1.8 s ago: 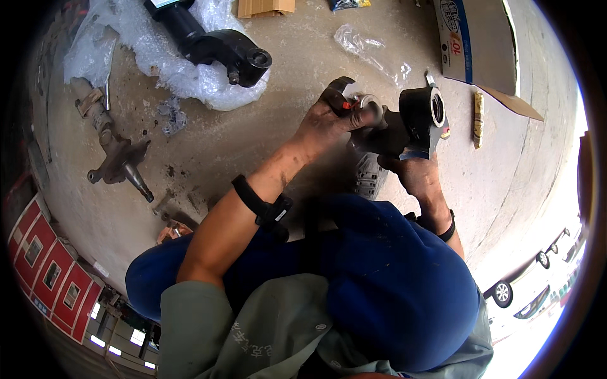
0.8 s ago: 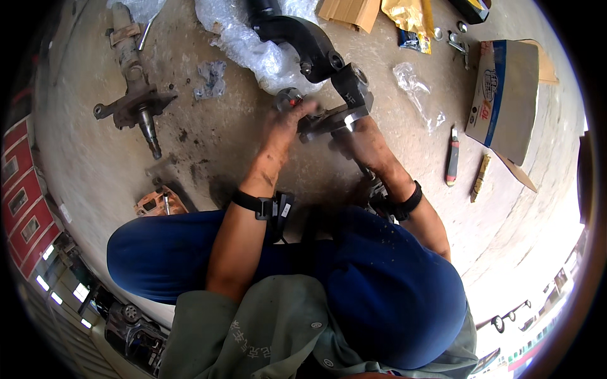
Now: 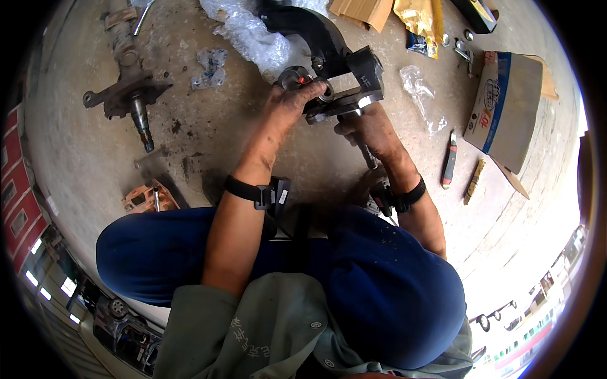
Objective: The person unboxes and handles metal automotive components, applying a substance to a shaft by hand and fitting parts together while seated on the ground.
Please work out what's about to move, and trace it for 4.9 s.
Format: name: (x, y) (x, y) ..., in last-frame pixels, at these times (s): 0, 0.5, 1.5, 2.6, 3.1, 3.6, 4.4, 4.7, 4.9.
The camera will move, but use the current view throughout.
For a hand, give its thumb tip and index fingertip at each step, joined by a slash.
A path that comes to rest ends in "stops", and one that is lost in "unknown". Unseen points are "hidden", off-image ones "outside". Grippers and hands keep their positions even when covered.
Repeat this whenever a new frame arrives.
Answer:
left hand: (321, 83)/(313, 82) (319, 83)/(311, 82) (329, 94)/(317, 90) (318, 95)/(305, 93) (326, 91)/(295, 87) (325, 89)/(296, 88) (329, 91)/(293, 84) stops

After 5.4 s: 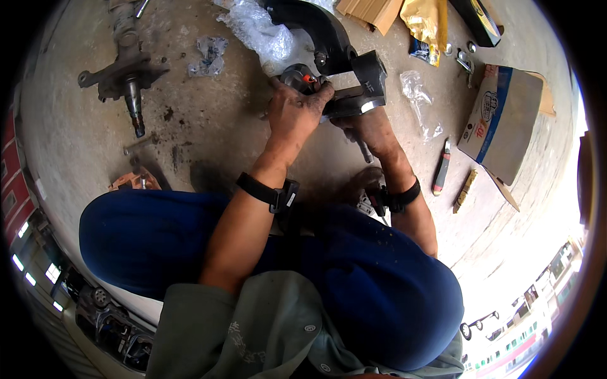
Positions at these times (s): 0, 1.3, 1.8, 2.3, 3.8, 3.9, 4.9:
new steering knuckle with pin and shiny spindle: (355, 100) (356, 116) (355, 118) (358, 112) (331, 120) (331, 119) (343, 124)
left hand: (330, 86)/(291, 81) (336, 102)/(307, 92) (347, 105)/(326, 106) (357, 101)/(321, 100) (286, 122)/(285, 118) (285, 122)/(284, 117) (290, 126)/(291, 114)
right hand: (337, 121)/(337, 112) (341, 134)/(339, 125) (346, 135)/(346, 137) (352, 136)/(356, 135) (399, 106)/(406, 89) (388, 99)/(392, 81) (354, 108)/(342, 96)

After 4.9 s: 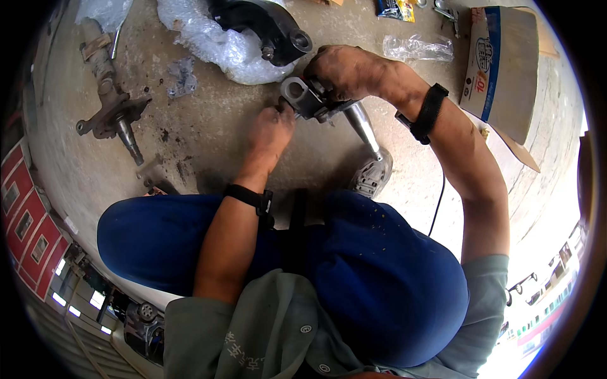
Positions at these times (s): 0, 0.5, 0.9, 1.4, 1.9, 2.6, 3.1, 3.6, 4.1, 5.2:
left hand: (278, 119)/(277, 108) (280, 116)/(279, 114) (279, 115)/(276, 112) (280, 115)/(276, 108) (280, 115)/(275, 104) (282, 115)/(276, 103) (286, 107)/(280, 113) (282, 113)/(276, 108) stops
right hand: (330, 88)/(316, 79) (332, 89)/(315, 80) (332, 95)/(315, 80) (332, 96)/(313, 81) (329, 98)/(313, 84) (328, 81)/(325, 60) (325, 87)/(332, 73) (333, 93)/(325, 81) (329, 96)/(326, 83) (340, 126)/(352, 119)

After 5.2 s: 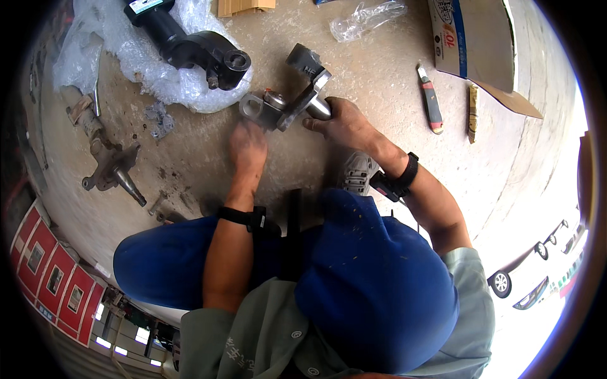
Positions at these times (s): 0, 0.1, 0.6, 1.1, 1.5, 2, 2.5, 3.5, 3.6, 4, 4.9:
new steering knuckle with pin and shiny spindle: (296, 104) (296, 102) (331, 90) (345, 86) (355, 86) (349, 88) stops
black axle beam with white label: (163, 28) (163, 28) (163, 28) (163, 28) (163, 28) (163, 28) (152, 9) outside outside outside (150, 7)
large bubble wrap sheet: (138, 57) (138, 57) (138, 57) (138, 57) (138, 57) (138, 57) (138, 57) (138, 57) (90, 6) (93, 5) (97, 42)
left hand: (254, 126)/(253, 128) (255, 126)/(251, 127) (283, 106)/(284, 121) (276, 108)/(275, 109) (271, 130)/(257, 123) (118, 152)/(124, 148) (144, 113)/(143, 111) (178, 62)/(161, 67) (181, 68)/(163, 68) (206, 101)/(180, 75) (203, 83)/(193, 69)
right hand: (311, 126)/(325, 115) (312, 123)/(323, 114) (351, 107)/(357, 102) (358, 108)/(366, 95) (369, 112)/(376, 93) (289, 19)/(296, 1) (214, 57)/(233, 48) (197, 53)/(216, 50) (197, 53)/(215, 51) (200, 51)/(216, 56) (219, 62)/(234, 51)

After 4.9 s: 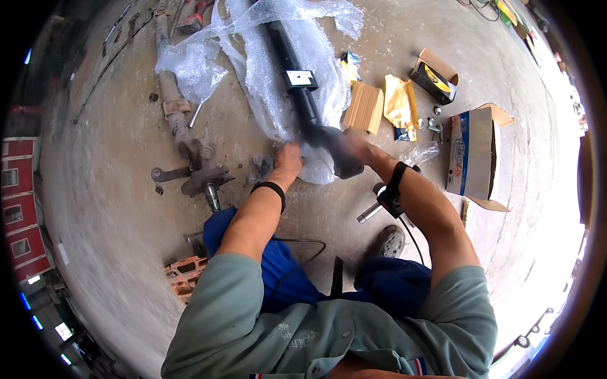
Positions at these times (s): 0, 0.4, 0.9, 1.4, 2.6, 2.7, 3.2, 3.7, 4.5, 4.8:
black axle beam with white label: (298, 81) (298, 83) (301, 102) (302, 102) (297, 85) (295, 85) (298, 84) (301, 96) (301, 86) (267, 73)
large bubble wrap sheet: (261, 76) (265, 74) (268, 75) (214, 96) stops
white and blue cardboard box: hidden hidden hidden hidden (483, 158) (478, 155) (474, 155) (471, 152) (418, 88) (344, 68)
left hand: (301, 159)/(296, 144) (280, 110)/(278, 111) (279, 107)/(281, 112) (287, 114)/(284, 121) (310, 138)/(312, 159) (309, 138)/(310, 158) (315, 136)/(316, 152) (310, 141)/(326, 146) (300, 134)/(322, 139) (249, 147)/(272, 128)
right hand: (332, 153)/(338, 149) (354, 171)/(355, 161) (340, 181)/(346, 175) (337, 171)/(347, 170) (461, 149)/(473, 137) (467, 164)/(484, 155) (450, 181)/(471, 168) (455, 186)/(477, 167) (430, 136)/(433, 98) (375, 104)/(358, 72)

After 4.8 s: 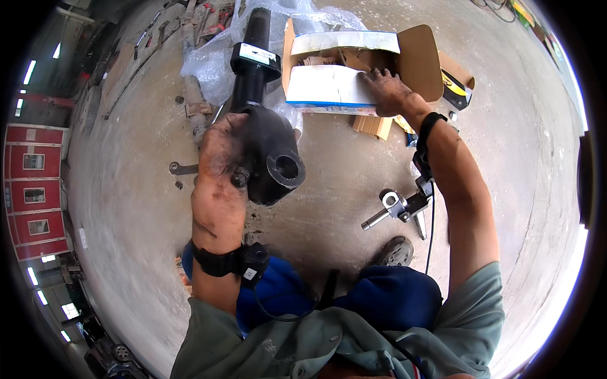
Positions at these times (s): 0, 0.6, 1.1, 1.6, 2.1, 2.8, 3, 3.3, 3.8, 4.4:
new steering knuckle with pin and shiny spindle: (410, 204) (410, 204) (410, 204) (410, 204) (404, 208) (397, 216) (391, 220) (372, 223) (366, 220) (359, 225)
black axle beam with white label: (252, 72) (276, 91) (294, 99) (309, 107) (312, 113) stops
white and blue cardboard box: (349, 71) (315, 86) (317, 101) stops
left hand: (226, 133)/(257, 120) (294, 147)/(309, 147) (322, 159)/(328, 157) (309, 174)/(320, 169) (368, 223)/(360, 211) (378, 222)/(382, 210) (371, 228)/(377, 214) (353, 231)/(358, 216) (344, 220)/(351, 216) (325, 233)/(333, 225)
right hand: (382, 106)/(364, 75) (346, 114)/(325, 88) (355, 130)/(353, 111) (446, 187)/(446, 187) (412, 224)/(417, 213) (402, 228)/(403, 220) (395, 237)/(398, 231) (378, 242)/(383, 235) (367, 240)/(373, 232) (355, 247)/(362, 244)

